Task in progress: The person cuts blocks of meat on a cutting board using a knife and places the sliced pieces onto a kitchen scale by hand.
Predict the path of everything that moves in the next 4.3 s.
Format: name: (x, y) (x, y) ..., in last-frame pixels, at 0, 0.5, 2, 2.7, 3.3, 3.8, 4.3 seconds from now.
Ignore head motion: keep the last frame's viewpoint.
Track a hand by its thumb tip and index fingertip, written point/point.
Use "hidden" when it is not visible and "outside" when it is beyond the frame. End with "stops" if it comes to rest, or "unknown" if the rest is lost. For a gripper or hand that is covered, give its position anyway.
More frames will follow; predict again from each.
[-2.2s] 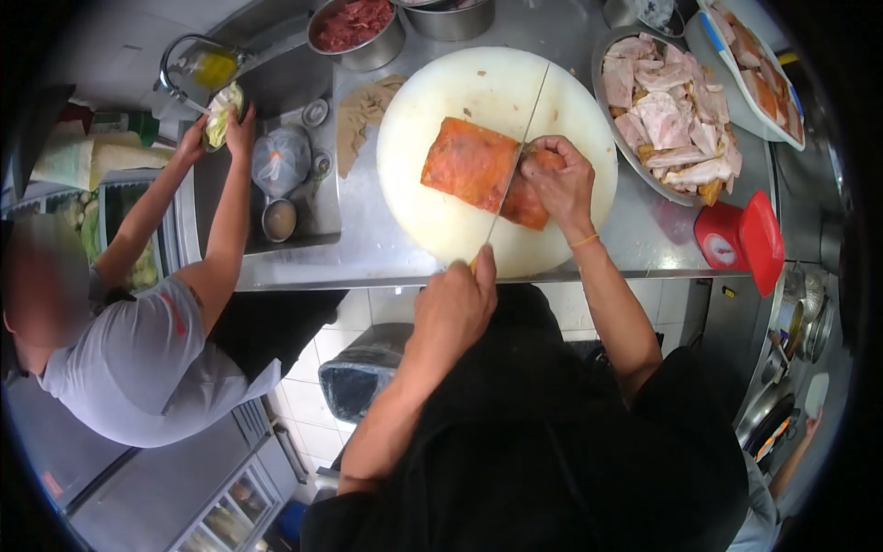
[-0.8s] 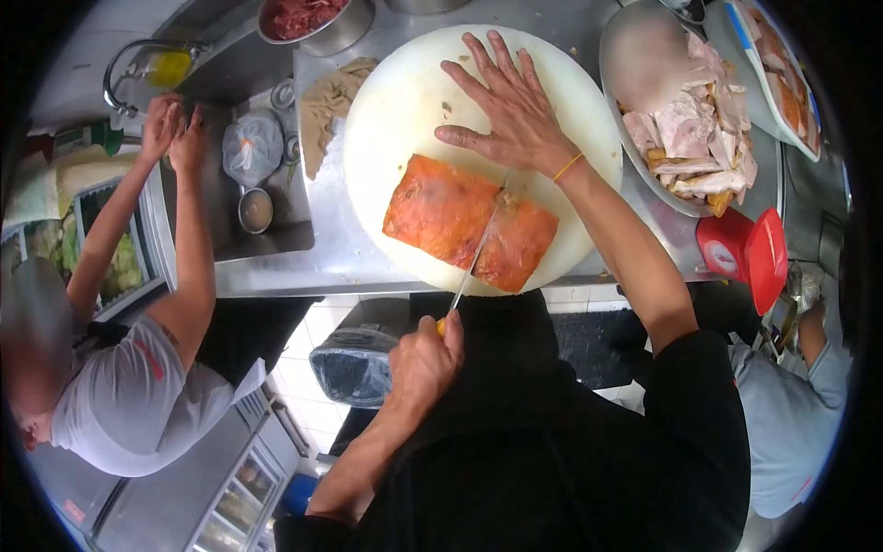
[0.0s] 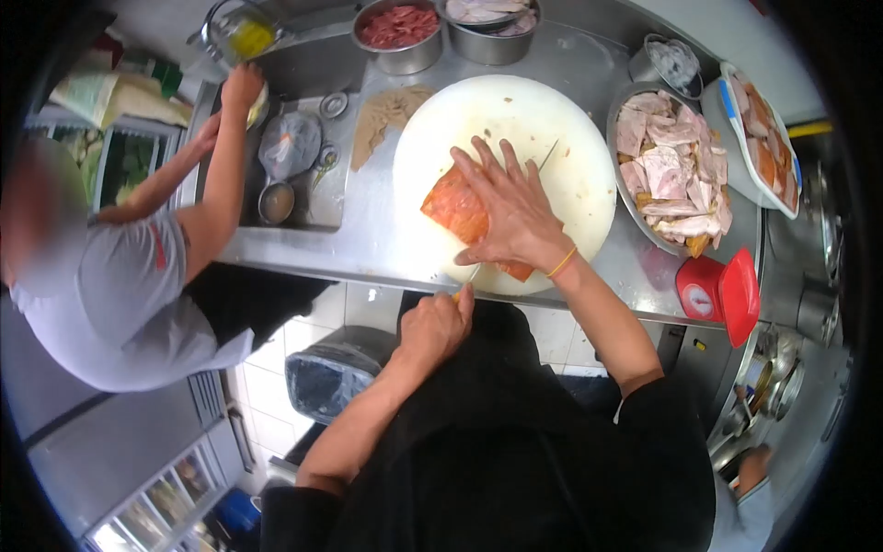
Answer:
long kitchen knife with yellow handle: (479, 268) (463, 283) (474, 177) stops
large orange-skinned pork block: (455, 204) (453, 196) (452, 133) stops
small orange-skinned pork piece: (519, 268) (517, 268) (759, 296) (743, 298) (743, 300) (742, 297) (745, 280)
left hand: (468, 291)/(447, 316) (429, 332)/(407, 353) (436, 239)/(409, 272) stops
right hand: (473, 238)/(467, 145) (473, 244)/(470, 151) (746, 314)/(761, 297) (739, 291)/(767, 278) (752, 290)/(778, 278) (735, 296)/(759, 272) (742, 277)/(760, 258)

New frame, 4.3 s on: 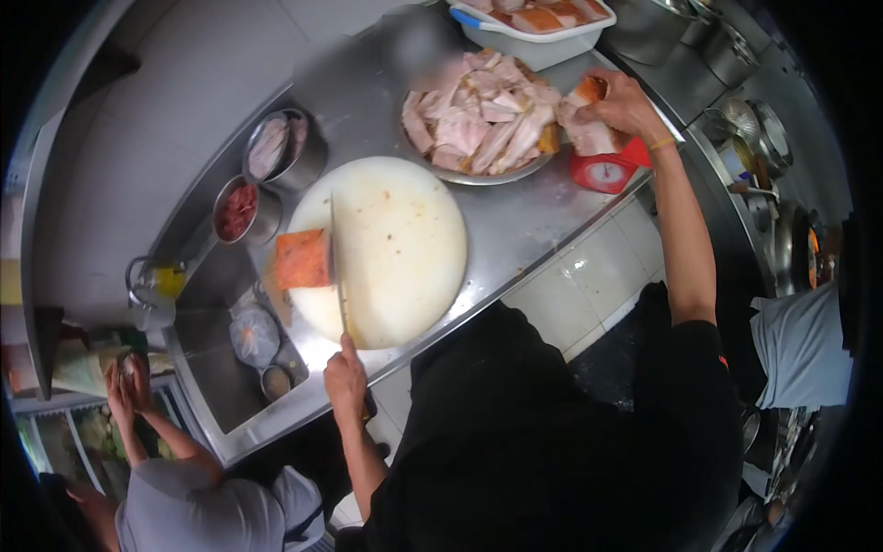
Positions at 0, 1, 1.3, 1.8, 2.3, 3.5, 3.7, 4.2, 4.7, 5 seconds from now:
long kitchen knife with yellow handle: (338, 276) (349, 319) (355, 314) (359, 323) (364, 283) (375, 326) (376, 332) (374, 327) (369, 320) (365, 317)
small orange-skinned pork piece: (588, 117) (383, 274) (381, 273) (380, 273) (379, 271) (385, 281) stops
thin pale pork slice: hidden hidden hidden hidden (359, 275) (357, 283) (357, 284) (343, 230) (484, 25) (460, 63)
left hand: (343, 336)/(354, 367) (351, 397)/(360, 420) (354, 393)/(364, 419) (356, 406)/(362, 431) (364, 356)/(368, 384) (377, 383)/(388, 411) (377, 393)/(385, 418) (369, 404)/(389, 428) (370, 393)/(393, 416) (370, 387)/(398, 411)
right hand: (579, 119)/(581, 86) (377, 267)/(373, 245) (380, 267)/(372, 245) (377, 270)/(371, 245) (375, 270)/(368, 248) (368, 274)/(355, 254) (358, 289)/(354, 279) (366, 219)/(356, 212) (485, 24)/(491, 26) (470, 52)/(474, 50)

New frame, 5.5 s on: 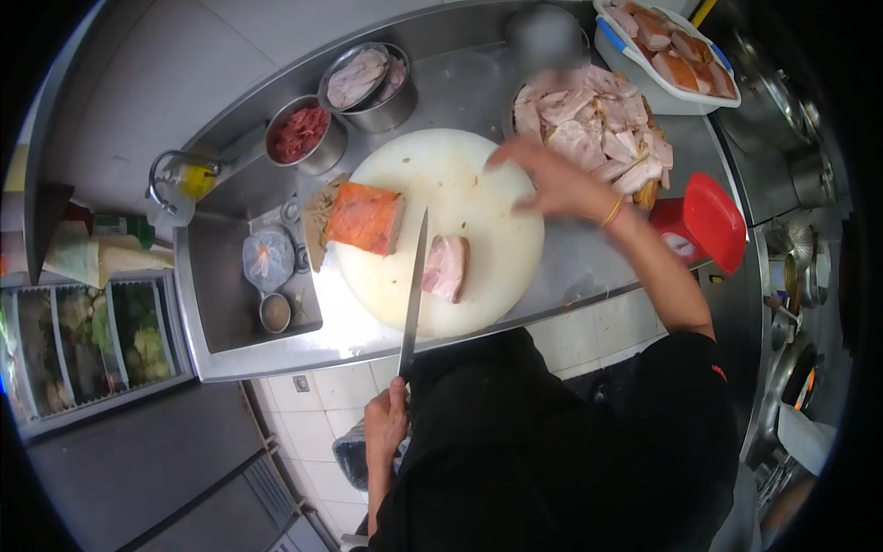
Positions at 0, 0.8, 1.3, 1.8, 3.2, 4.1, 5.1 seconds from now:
long kitchen knife with yellow handle: (414, 298) (364, 319) (387, 305) (430, 283) (389, 302) (409, 299) (424, 298)
small orange-skinned pork piece: (446, 268) (435, 255) (684, 209) (712, 210) (682, 200) (453, 259) (454, 256)
left hand: (394, 379)/(406, 403) (349, 398)/(366, 424) (359, 382)/(369, 408) (399, 366)/(404, 395) (369, 390)/(382, 414) (387, 387)/(388, 406) (405, 386)/(398, 410)
right hand: (521, 199)/(493, 164) (438, 280)/(445, 246) (666, 235)/(694, 199) (706, 226)/(721, 200) (681, 201)/(688, 169) (451, 246)/(455, 220) (445, 250)/(450, 229)

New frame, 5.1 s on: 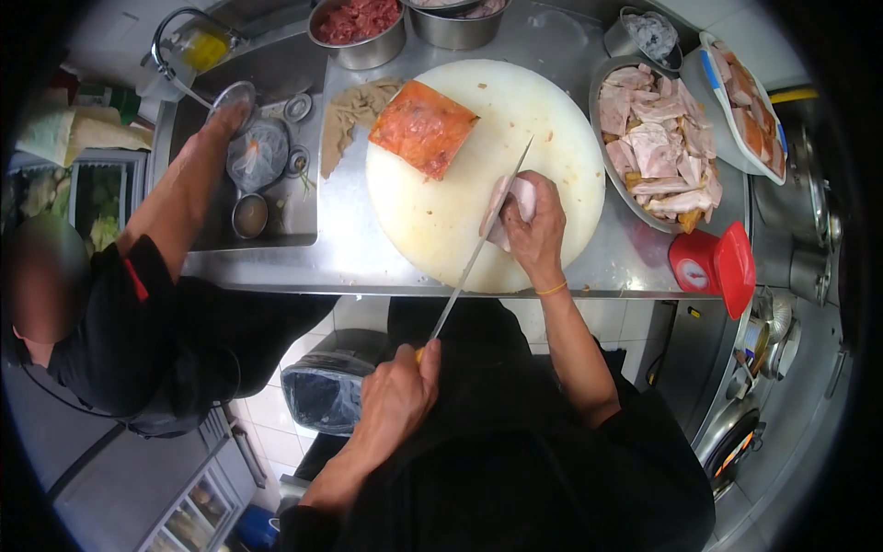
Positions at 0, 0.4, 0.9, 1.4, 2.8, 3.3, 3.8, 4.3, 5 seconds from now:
long kitchen knife with yellow handle: (479, 246) (500, 204) (482, 239) (488, 223) (448, 283) (444, 259) (422, 236) (390, 252) (443, 237)
small orange-skinned pork piece: (513, 207) (515, 207) (515, 208) (515, 208) (510, 215) (510, 215) (510, 215) (502, 175) (740, 251)
thin pale pork slice: hidden (492, 207) (492, 207) (492, 207) (461, 189) (686, 109) (677, 114) stops
left hand: (434, 345)/(414, 369) (461, 289)/(438, 321) (445, 325)/(424, 350) (448, 314)/(426, 338) (402, 357)/(388, 379) (397, 354)/(393, 382) (377, 344)/(378, 368) (349, 352)/(360, 376) (378, 328)/(377, 356)
right hand: (508, 198)/(522, 177) (509, 199)/(522, 179) (510, 200)/(523, 179) (511, 198)/(522, 179) (486, 193)/(478, 176) (695, 123)/(699, 118) (577, 208)/(557, 151) (505, 206)/(509, 163) (728, 256)/(745, 254)

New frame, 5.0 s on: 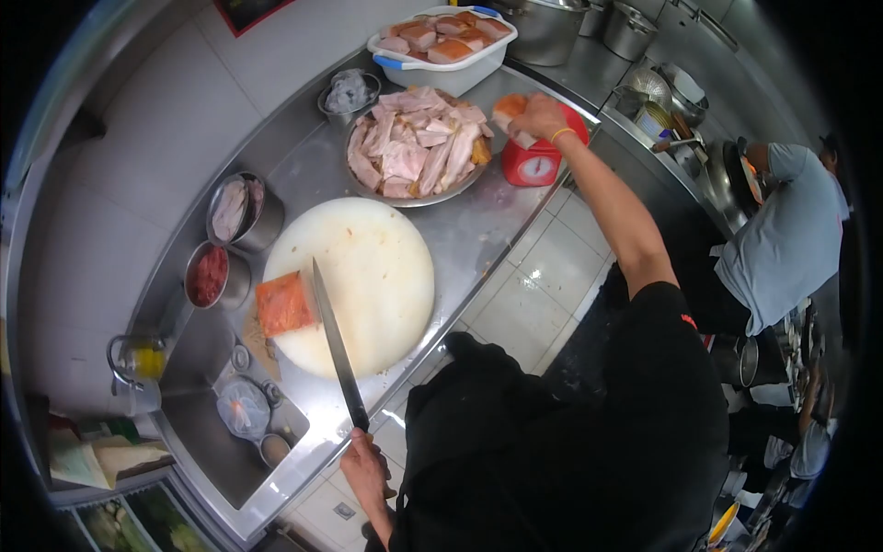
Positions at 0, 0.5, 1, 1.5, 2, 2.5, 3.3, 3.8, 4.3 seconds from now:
long kitchen knife with yellow handle: (337, 348) (360, 308) (372, 319) (368, 342) (343, 282) (352, 215) (365, 210) (363, 244) (273, 347)
small orange-skinned pork piece: (513, 117) (537, 120) (543, 124) (543, 124) (536, 122) (457, 48) (451, 56) hidden hidden
left hand: (352, 428)/(377, 447) (372, 390)/(395, 416) (374, 402)/(391, 431) (372, 423)/(390, 448) (357, 365)/(382, 387) (379, 277)/(401, 302) (401, 261)/(420, 280) (395, 296)/(419, 321) (330, 410)/(362, 413)
right hand: (512, 133)/(524, 111) (525, 120)/(544, 112) (548, 109)/(570, 97) (548, 123)/(570, 111) (528, 134)/(549, 117) (463, 47)/(467, 39) (427, 44)/(411, 36) (402, 31)/(389, 21) (307, 295)/(273, 246)

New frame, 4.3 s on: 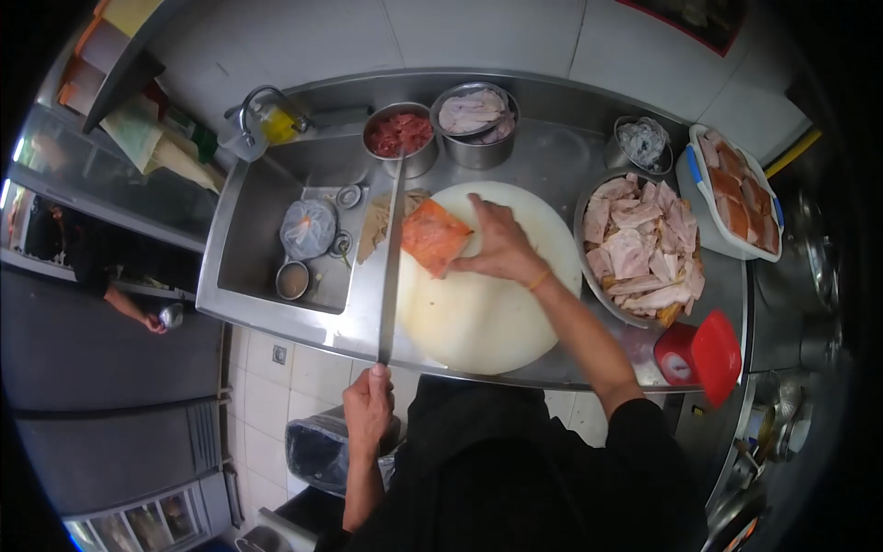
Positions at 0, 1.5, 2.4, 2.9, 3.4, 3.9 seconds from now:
long kitchen knife with yellow handle: (390, 269) (428, 309) (443, 308) stops
large orange-skinned pork block: (435, 236) (474, 287) stops
left hand: (377, 364)/(393, 386) (365, 385)/(364, 404) (389, 376)/(376, 396) (391, 377)/(377, 397) unknown
right hand: (459, 265)/(478, 194) (529, 276)/(531, 262) (502, 270)/(501, 259) (506, 262)/(502, 256) (514, 256)/(505, 252) (504, 261)/(501, 254)

